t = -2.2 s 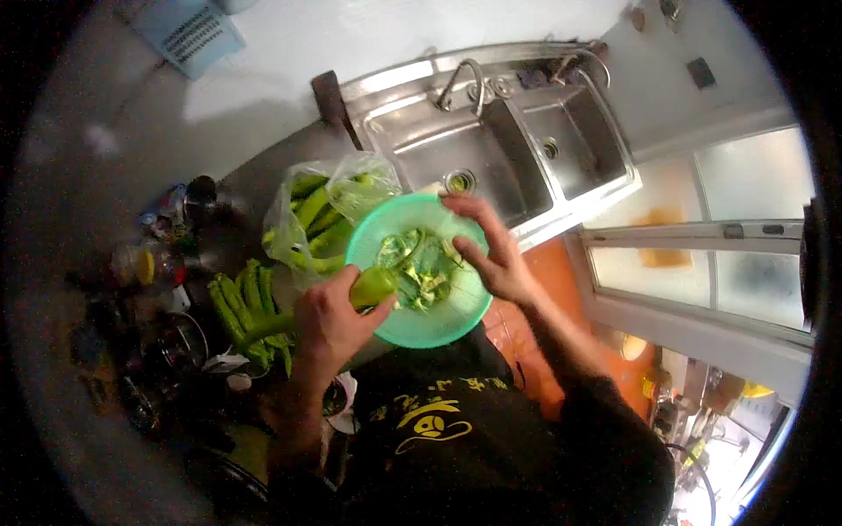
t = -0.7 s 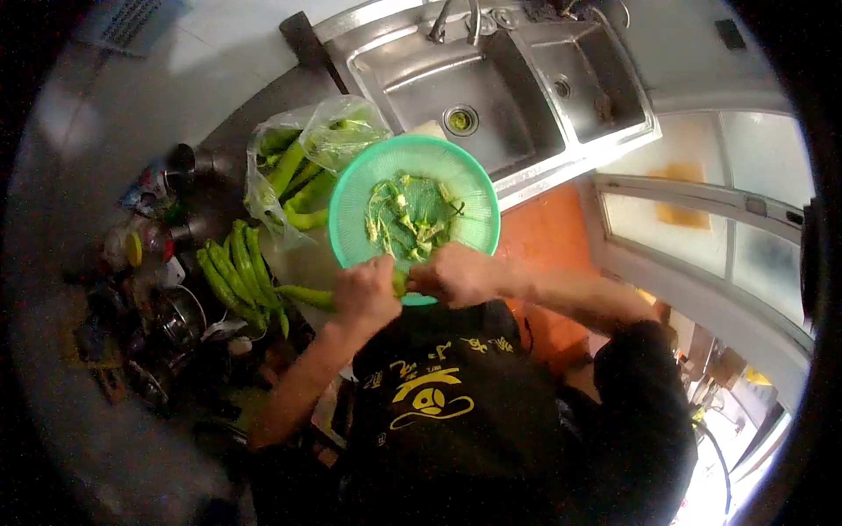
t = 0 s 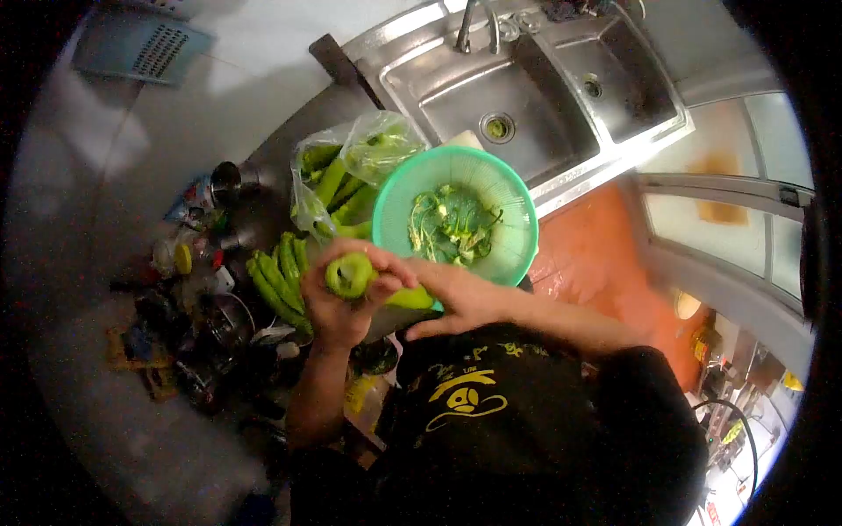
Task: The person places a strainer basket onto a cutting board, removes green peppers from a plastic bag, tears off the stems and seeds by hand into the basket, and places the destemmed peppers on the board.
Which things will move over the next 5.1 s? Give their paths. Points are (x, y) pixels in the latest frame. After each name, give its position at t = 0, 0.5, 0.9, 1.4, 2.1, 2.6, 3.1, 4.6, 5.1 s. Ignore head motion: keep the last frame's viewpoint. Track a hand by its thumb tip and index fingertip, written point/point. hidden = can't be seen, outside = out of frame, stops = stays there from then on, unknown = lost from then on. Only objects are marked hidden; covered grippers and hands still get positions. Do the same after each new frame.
long green pepper: (362, 280) (447, 241) (457, 253) (461, 252) (468, 251) (460, 247) (466, 259) (515, 223) (384, 269)
left hand: (396, 294)/(378, 253) (408, 232)/(396, 200) (409, 237)/(394, 227) (423, 248)/(406, 238) (461, 264)/(457, 254) (416, 244)/(426, 228) (433, 265)/(437, 245) (421, 251)/(421, 251) (401, 300)/(393, 273)
right hand: (412, 328)/(393, 272) (473, 276)/(474, 260) (482, 284)/(486, 278) (485, 279)/(484, 272) (486, 240)/(481, 272) (486, 247)/(490, 268) (492, 266)/(508, 265) (549, 235)/(539, 227) (425, 317)/(418, 289)

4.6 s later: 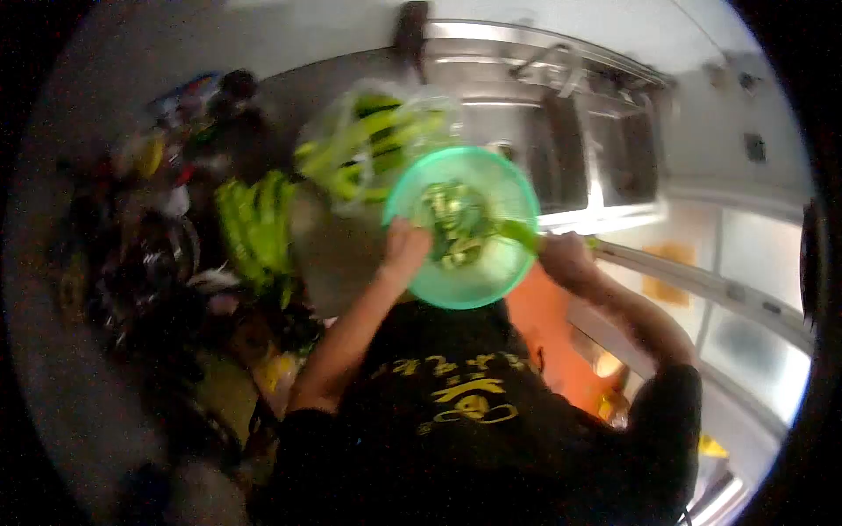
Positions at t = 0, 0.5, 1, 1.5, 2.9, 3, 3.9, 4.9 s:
long green pepper: (529, 238) (432, 234) (283, 201) (275, 214) hidden hidden hidden hidden
long green pepper: hidden hidden hidden (349, 164) (503, 275) (502, 275) (396, 241) (516, 267)
left hand: (415, 239)/(414, 239) (434, 272)/(424, 243) (299, 223)/(277, 205) (320, 174)/(313, 172) (498, 275)/(497, 267) (497, 276)/(496, 266) (427, 232)/(417, 225) (496, 237)/(504, 211)
right hand: (552, 258)/(545, 249) (456, 295)/(449, 267) (384, 175)/(381, 168) (371, 173)/(372, 159) (524, 297)/(527, 290) (524, 299)/(526, 290) (553, 277)/(545, 267) (525, 299)/(520, 298)

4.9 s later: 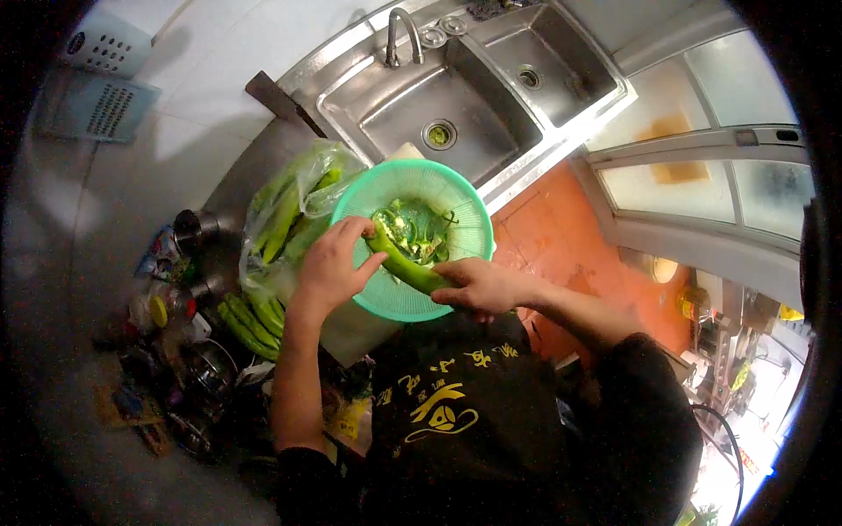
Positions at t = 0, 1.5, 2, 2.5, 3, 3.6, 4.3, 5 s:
long green pepper: (412, 270) (428, 273) (422, 255) (422, 257) (427, 253) (446, 210) (403, 245) (259, 304)
left hand: (379, 254)/(372, 227) (417, 283)/(417, 270) (388, 266)/(398, 255) (391, 283)/(396, 262) (396, 276)/(396, 267) (373, 271)/(370, 271) (393, 275)/(387, 266) (245, 306)/(229, 301)
right hand: (433, 296)/(438, 293) (451, 293)/(450, 279) (459, 273)/(446, 245) (461, 270)/(446, 243) (470, 271)/(448, 239) (483, 232)/(474, 197) (451, 267)/(417, 238) (463, 248)/(458, 224)

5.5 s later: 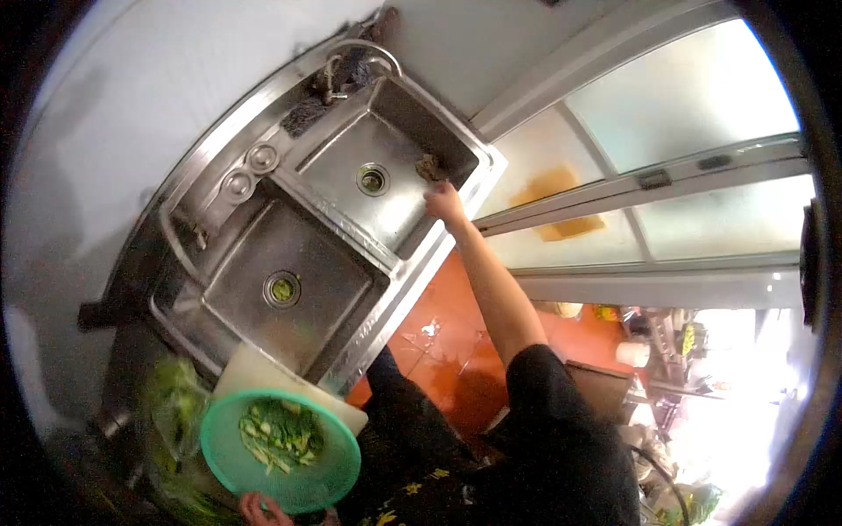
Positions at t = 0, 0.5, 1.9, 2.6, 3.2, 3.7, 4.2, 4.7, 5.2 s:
large long green pepper: hidden hidden hidden hidden hidden hidden (162, 481) (167, 437) outside
beige dishcloth: (429, 168) (413, 168) (393, 130) (402, 171) (421, 193) (431, 234) (406, 277) stops
left hand: (276, 504)/(247, 498) (276, 477)/(278, 474) (297, 469)/(294, 468) (286, 450)/(286, 455) (285, 459)/(283, 462) (294, 462)/(290, 461) (274, 487)/(258, 479) (176, 438)/(157, 425) outside/(177, 525)
right hand: (425, 194)/(432, 186) (406, 170)/(416, 160) (390, 112)/(386, 129) (399, 166)/(405, 165) (437, 193)/(437, 184) (455, 227)/(442, 226) (430, 278)/(429, 256) (302, 470)/(282, 455) (170, 511)/(174, 502)

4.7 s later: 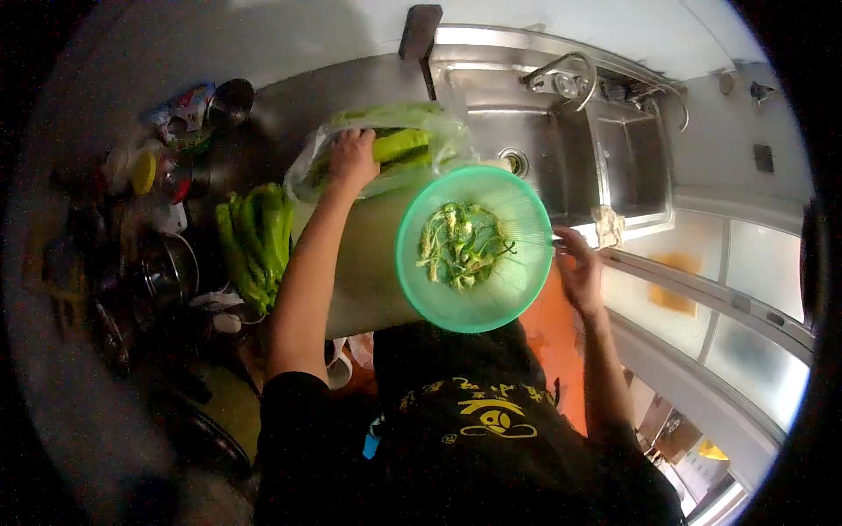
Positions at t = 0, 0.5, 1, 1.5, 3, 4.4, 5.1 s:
large long green pepper: (388, 145) (467, 197) (441, 297) (444, 318) (578, 265) (562, 298) (548, 300)
left hand: (371, 159)/(367, 133) (465, 213)/(451, 178) (475, 314)/(470, 268) (487, 321)/(487, 308) (547, 219)/(539, 174) (513, 250)/(514, 243) (486, 271)/(500, 249)
right hand: (555, 253)/(557, 230) (567, 152)/(529, 156) (521, 299)/(514, 295) (529, 333)/(528, 327) (546, 299)/(523, 277) (560, 290)/(532, 317) (553, 293)/(529, 319)

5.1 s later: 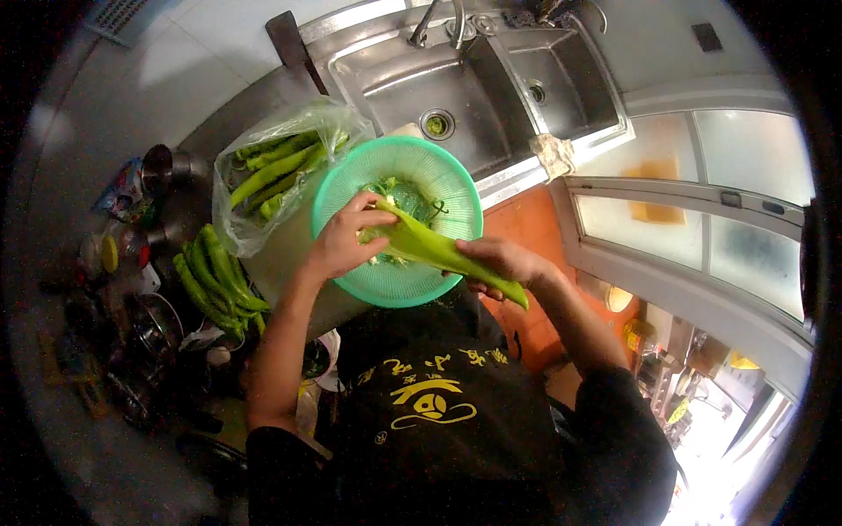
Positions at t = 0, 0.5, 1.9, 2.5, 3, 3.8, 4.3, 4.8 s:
large long green pepper: (445, 252) (451, 256) (448, 213) (217, 287) (185, 310) (205, 316) stops
white charger with cable: (201, 338) (201, 338) (201, 338) (201, 338) (199, 343) (194, 351) (171, 397) (186, 383)
left hand: (384, 241)/(393, 216) (384, 267)/(385, 245) (382, 220)/(371, 215) (219, 291)/(213, 288) (195, 316)/(180, 314) (198, 360)/(194, 353) (167, 406)/(160, 400) (174, 390)/(170, 386)
right hand: (458, 242)/(448, 275) (460, 237)/(450, 276) (467, 223)/(480, 237) (379, 257)/(362, 223) (298, 171)/(291, 167) (333, 149)/(323, 143) (328, 151)/(317, 145) (309, 161)/(301, 152)

